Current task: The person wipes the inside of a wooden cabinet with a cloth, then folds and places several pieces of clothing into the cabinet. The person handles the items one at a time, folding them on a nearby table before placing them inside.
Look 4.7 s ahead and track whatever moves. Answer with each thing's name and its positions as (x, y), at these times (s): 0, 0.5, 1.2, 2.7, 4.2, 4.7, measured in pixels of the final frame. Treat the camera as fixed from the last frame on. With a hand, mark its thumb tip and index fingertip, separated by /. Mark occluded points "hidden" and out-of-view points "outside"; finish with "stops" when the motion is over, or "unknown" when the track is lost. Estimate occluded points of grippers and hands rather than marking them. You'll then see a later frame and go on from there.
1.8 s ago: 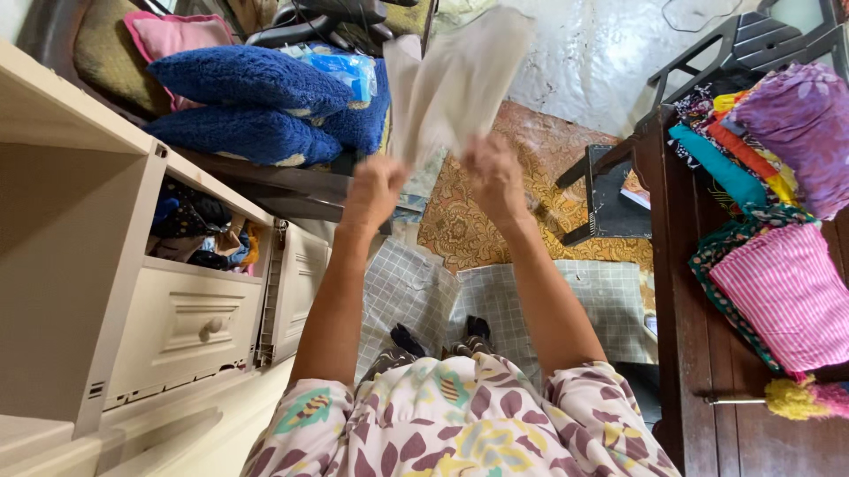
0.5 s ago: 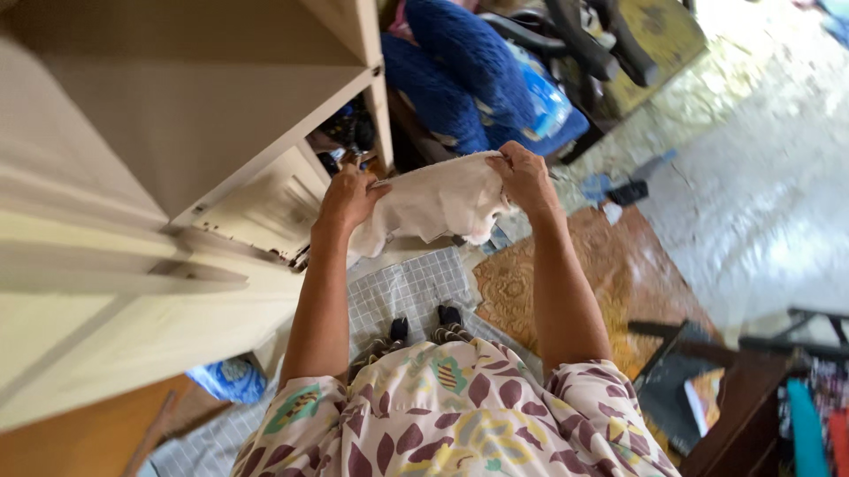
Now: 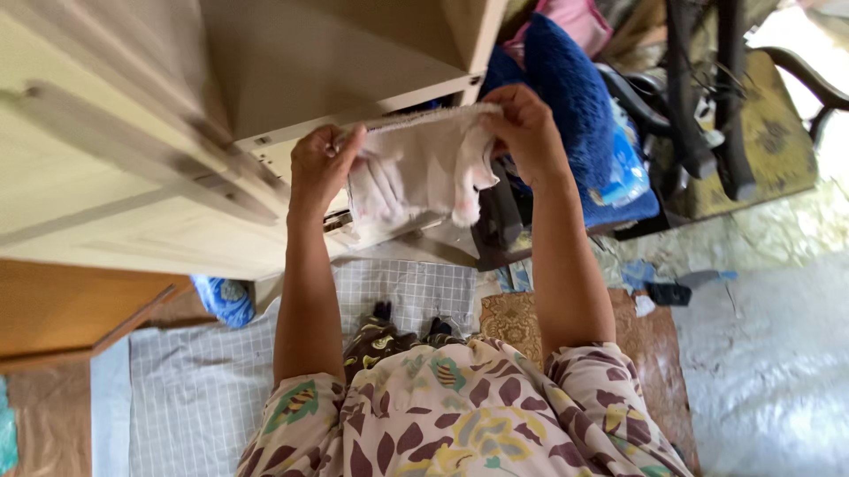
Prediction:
white cleaning cloth: (418, 162) (386, 60) (396, 57) (403, 56) (420, 30) (367, 56)
left hand: (362, 131)/(353, 151) (365, 65)/(336, 30) (387, 84)/(366, 50) (388, 73)/(368, 41) (414, 63)/(400, 32) (352, 75)/(334, 48)
right hand: (485, 116)/(487, 102) (472, 28)/outside (417, 43)/(425, 11) (419, 42)/(424, 11) (443, 43)/(448, 18) (387, 58)/(389, 34)

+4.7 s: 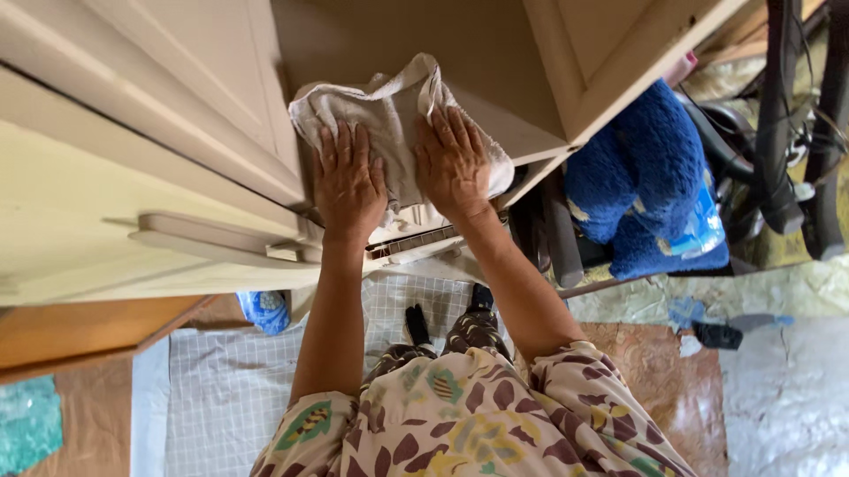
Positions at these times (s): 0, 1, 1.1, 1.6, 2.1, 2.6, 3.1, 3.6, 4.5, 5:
white cleaning cloth: (395, 139) (353, 130) (352, 130) (443, 106) (386, 132) (397, 128) (408, 127) (419, 125) (342, 121) (419, 113)
left hand: (378, 159)/(359, 128) (336, 144)/(315, 111) (336, 144)/(316, 112) (434, 147)/(410, 110) (371, 151)/(346, 121) (361, 145)/(364, 130) (372, 151)/(364, 124) (403, 169)/(391, 133) (331, 161)/(309, 129) (404, 160)/(392, 130)
right hand: (418, 144)/(421, 116) (369, 125)/(368, 96) (365, 127)/(364, 100) (499, 116)/(505, 94) (420, 151)/(421, 120) (451, 125)/(451, 114) (456, 118)/(466, 95) (439, 147)/(450, 114) (362, 139)/(365, 107) (447, 140)/(451, 122)

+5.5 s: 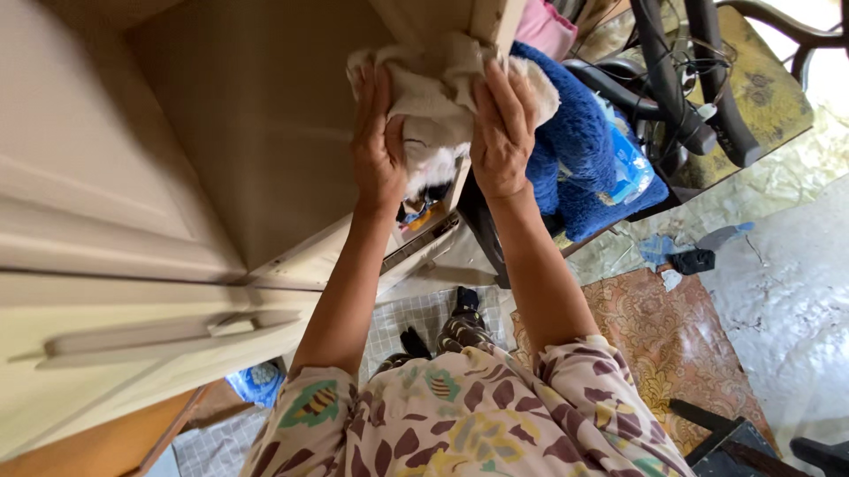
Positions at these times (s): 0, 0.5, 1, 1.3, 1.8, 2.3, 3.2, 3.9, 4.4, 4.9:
white cleaning cloth: (435, 103) (424, 122) (358, 126) (342, 128) (341, 123) (346, 119) (272, 147) (312, 155) (402, 188) (559, 282)
left hand: (399, 112)/(384, 72) (406, 142)/(399, 106) (332, 148)/(309, 118) (323, 166)/(294, 134) (343, 162)/(305, 135) (342, 152)/(307, 123) (265, 181)/(235, 156) (288, 189)/(278, 169) (370, 221)/(377, 203) (527, 272)/(543, 261)
right hand: (475, 101)/(474, 82) (436, 153)/(444, 118) (376, 136)/(381, 102) (365, 132)/(362, 92) (360, 131)/(354, 102) (366, 123)/(365, 92) (290, 152)/(280, 125) (331, 166)/(331, 137) (431, 221)/(428, 205) (590, 317)/(594, 302)

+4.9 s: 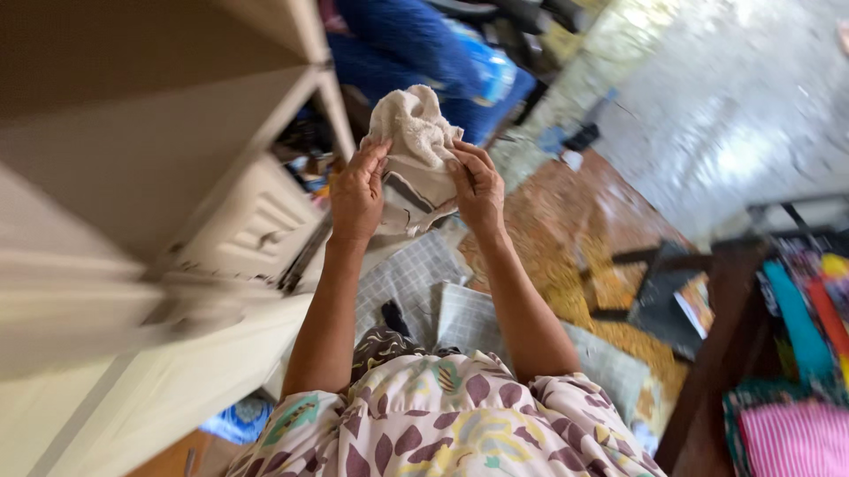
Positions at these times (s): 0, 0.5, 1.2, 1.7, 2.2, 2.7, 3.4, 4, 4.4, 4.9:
white cleaning cloth: (414, 152) (539, 181) (619, 216) (648, 291) (705, 409) outside outside stops
left hand: (382, 157)/(388, 140) (532, 188)/(544, 173) (610, 207)/(635, 201) (663, 262)/(686, 265) (760, 409)/(784, 417) outside outside (807, 393)/(811, 381) (809, 340)/(813, 326) (801, 313)/(809, 294)
right hand: (452, 162)/(448, 150) (600, 201)/(601, 191) (688, 250)/(695, 241) (715, 330)/(723, 325) outside outside outside (830, 476)/outside (837, 427)/(841, 433) (838, 404)/outside

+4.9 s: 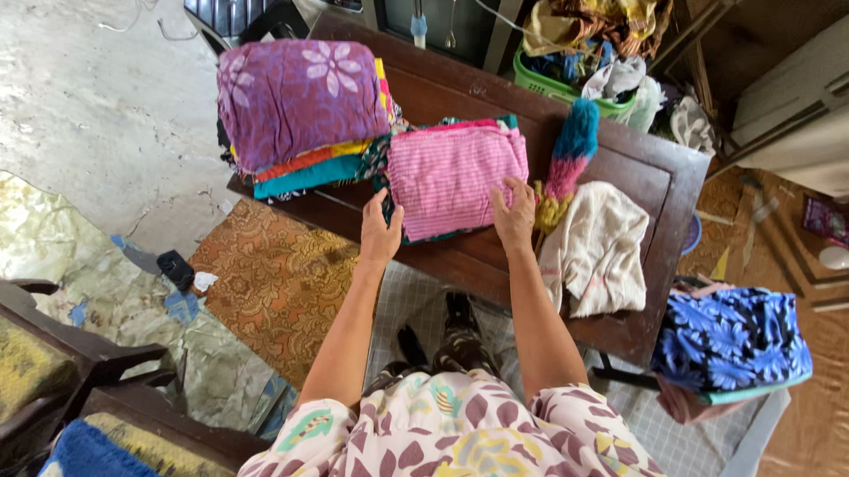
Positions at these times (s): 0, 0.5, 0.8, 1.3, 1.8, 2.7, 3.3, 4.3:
folded clothes stack with pink striped top: (455, 179) (455, 179) (455, 179) (424, 184) (425, 186) (422, 196) (414, 204) (212, 362)
left hand: (402, 205)/(384, 185) (409, 202)/(365, 177) (400, 193)/(353, 181) (396, 186)/(345, 192) (396, 188)/(356, 195) (390, 198)/(351, 216) (374, 214)/(354, 216) (180, 390)/(162, 396)
right hand: (492, 188)/(506, 178) (452, 192)/(483, 161) (458, 171)/(497, 148) (447, 173)/(502, 156) (454, 172)/(482, 168) (457, 172)/(468, 167) (447, 176)/(458, 166) (237, 303)/(247, 280)

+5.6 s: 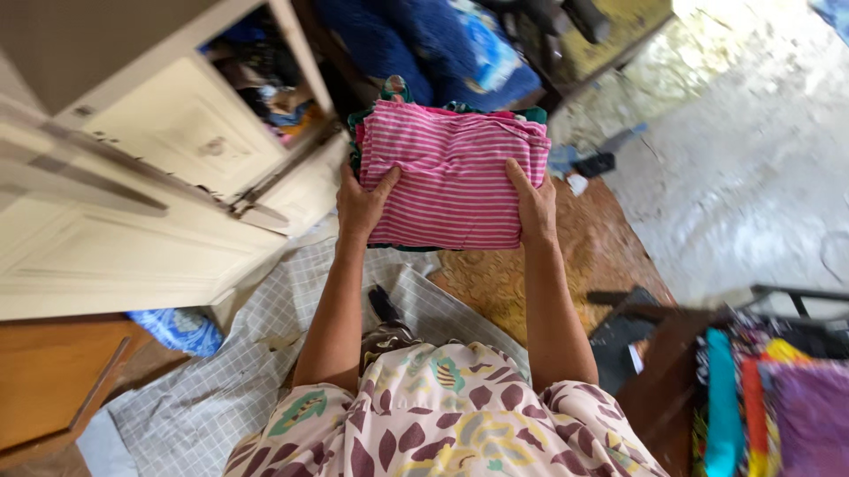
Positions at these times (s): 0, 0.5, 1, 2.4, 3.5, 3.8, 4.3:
folded clothes stack with pink striped top: (451, 175) (314, 159) (159, 102) (98, 1) outside outside outside
left hand: (400, 169)/(363, 155) (254, 170)/(198, 161) (77, 130)/outside (164, 112)/(115, 81) (109, 55)/(51, 11) (101, 50)/outside (103, 57)/(36, 14)
right hand: (513, 163)/(514, 159) (375, 125)/(380, 121) (229, 44)/(241, 41) (180, 21)/outside (149, 8)/outside outside (140, 20)/outside

